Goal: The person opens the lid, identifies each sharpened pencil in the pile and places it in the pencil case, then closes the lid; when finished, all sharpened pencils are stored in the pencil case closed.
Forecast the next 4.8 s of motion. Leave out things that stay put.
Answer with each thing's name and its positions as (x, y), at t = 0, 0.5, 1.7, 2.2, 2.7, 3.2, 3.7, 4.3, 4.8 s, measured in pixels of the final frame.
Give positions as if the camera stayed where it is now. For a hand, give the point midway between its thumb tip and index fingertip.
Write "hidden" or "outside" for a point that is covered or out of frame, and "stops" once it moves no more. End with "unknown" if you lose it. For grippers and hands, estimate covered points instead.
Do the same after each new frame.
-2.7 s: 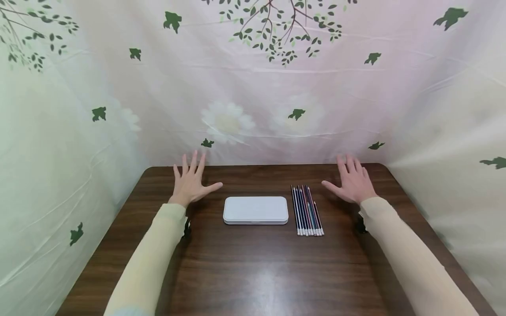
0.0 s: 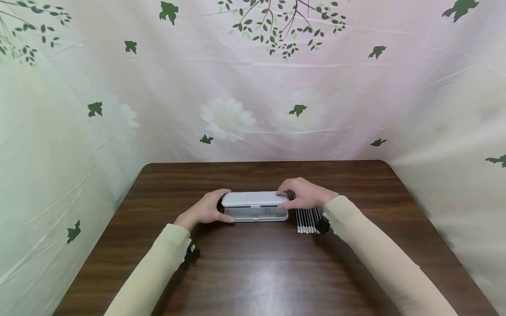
white pencil case: (255, 206) (255, 202) (256, 197) stops
short dark pencil: (319, 216) (319, 216) (319, 216) (319, 216) (319, 216) (319, 215) (322, 213) (329, 214) (320, 204)
right hand: (281, 203) (285, 182) (288, 186) (302, 189) (322, 207) (323, 214) (327, 211) (333, 212) (324, 206)

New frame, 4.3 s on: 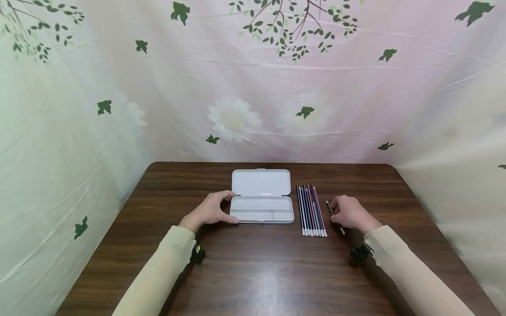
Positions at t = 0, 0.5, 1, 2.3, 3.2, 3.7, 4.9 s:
short dark pencil: (335, 218) (326, 207) (299, 208) (254, 218) stops
right hand: (339, 215) (330, 209) (301, 209) (259, 216) (316, 208) (323, 212) (330, 211)

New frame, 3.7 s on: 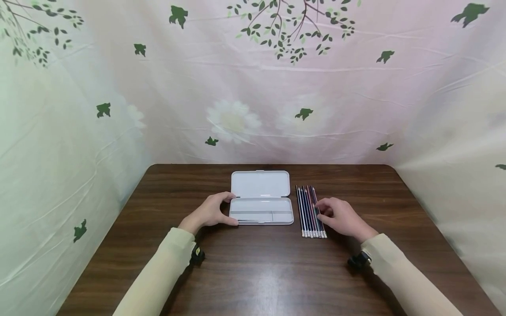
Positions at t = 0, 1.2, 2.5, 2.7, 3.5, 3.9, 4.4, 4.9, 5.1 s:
sharpened red pencil: (320, 212) (324, 211) (322, 206) (314, 206) (276, 206) (263, 207) stops
right hand: (322, 213) (329, 212) (330, 210) (322, 210) (282, 208) (270, 208) (273, 206) (282, 207) (279, 207)

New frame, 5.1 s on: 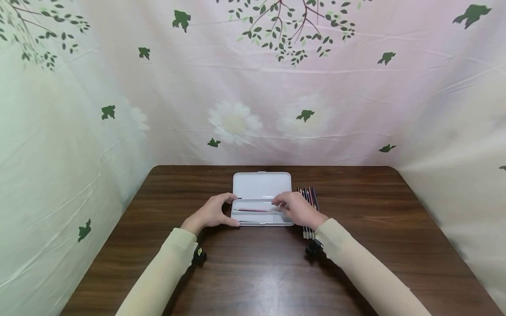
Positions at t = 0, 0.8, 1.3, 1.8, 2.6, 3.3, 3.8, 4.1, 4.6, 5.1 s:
short teal pencil: (318, 221) (318, 221) (318, 221) (318, 221) (318, 221) (322, 221) (319, 210) (310, 208) (281, 209) (258, 214)
right hand: (281, 208) (315, 209) (319, 213) (319, 214) (320, 214) (322, 216) (320, 209) (311, 208) (281, 212) (256, 215)

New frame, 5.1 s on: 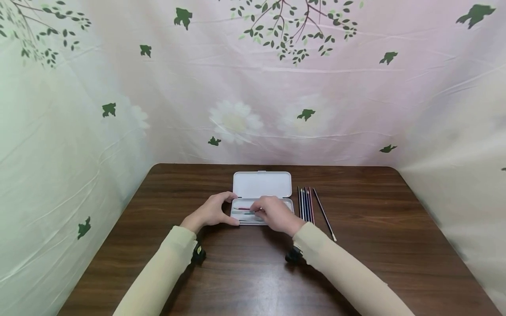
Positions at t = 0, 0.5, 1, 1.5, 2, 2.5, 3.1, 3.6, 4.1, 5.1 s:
sharpened navy pencil: (309, 212) (309, 212) (309, 212) (309, 212) (309, 212) (309, 212) (309, 212) (312, 215) (316, 215) (306, 203)
right hand: (256, 214) (254, 214) (277, 208) (302, 210) (311, 214) (312, 214) (313, 215) (316, 216) (320, 218) (313, 205)

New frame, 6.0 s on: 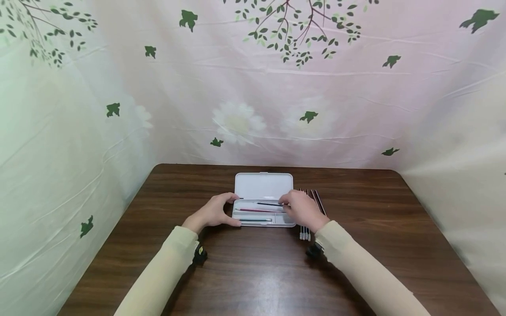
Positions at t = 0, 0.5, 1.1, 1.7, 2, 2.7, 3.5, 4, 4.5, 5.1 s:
sharpened navy pencil: (279, 205) (262, 206) stops
right hand: (286, 207) (268, 206) (289, 201) (312, 212) (310, 213) (308, 212) (310, 213) (312, 214) (312, 216) (320, 208)

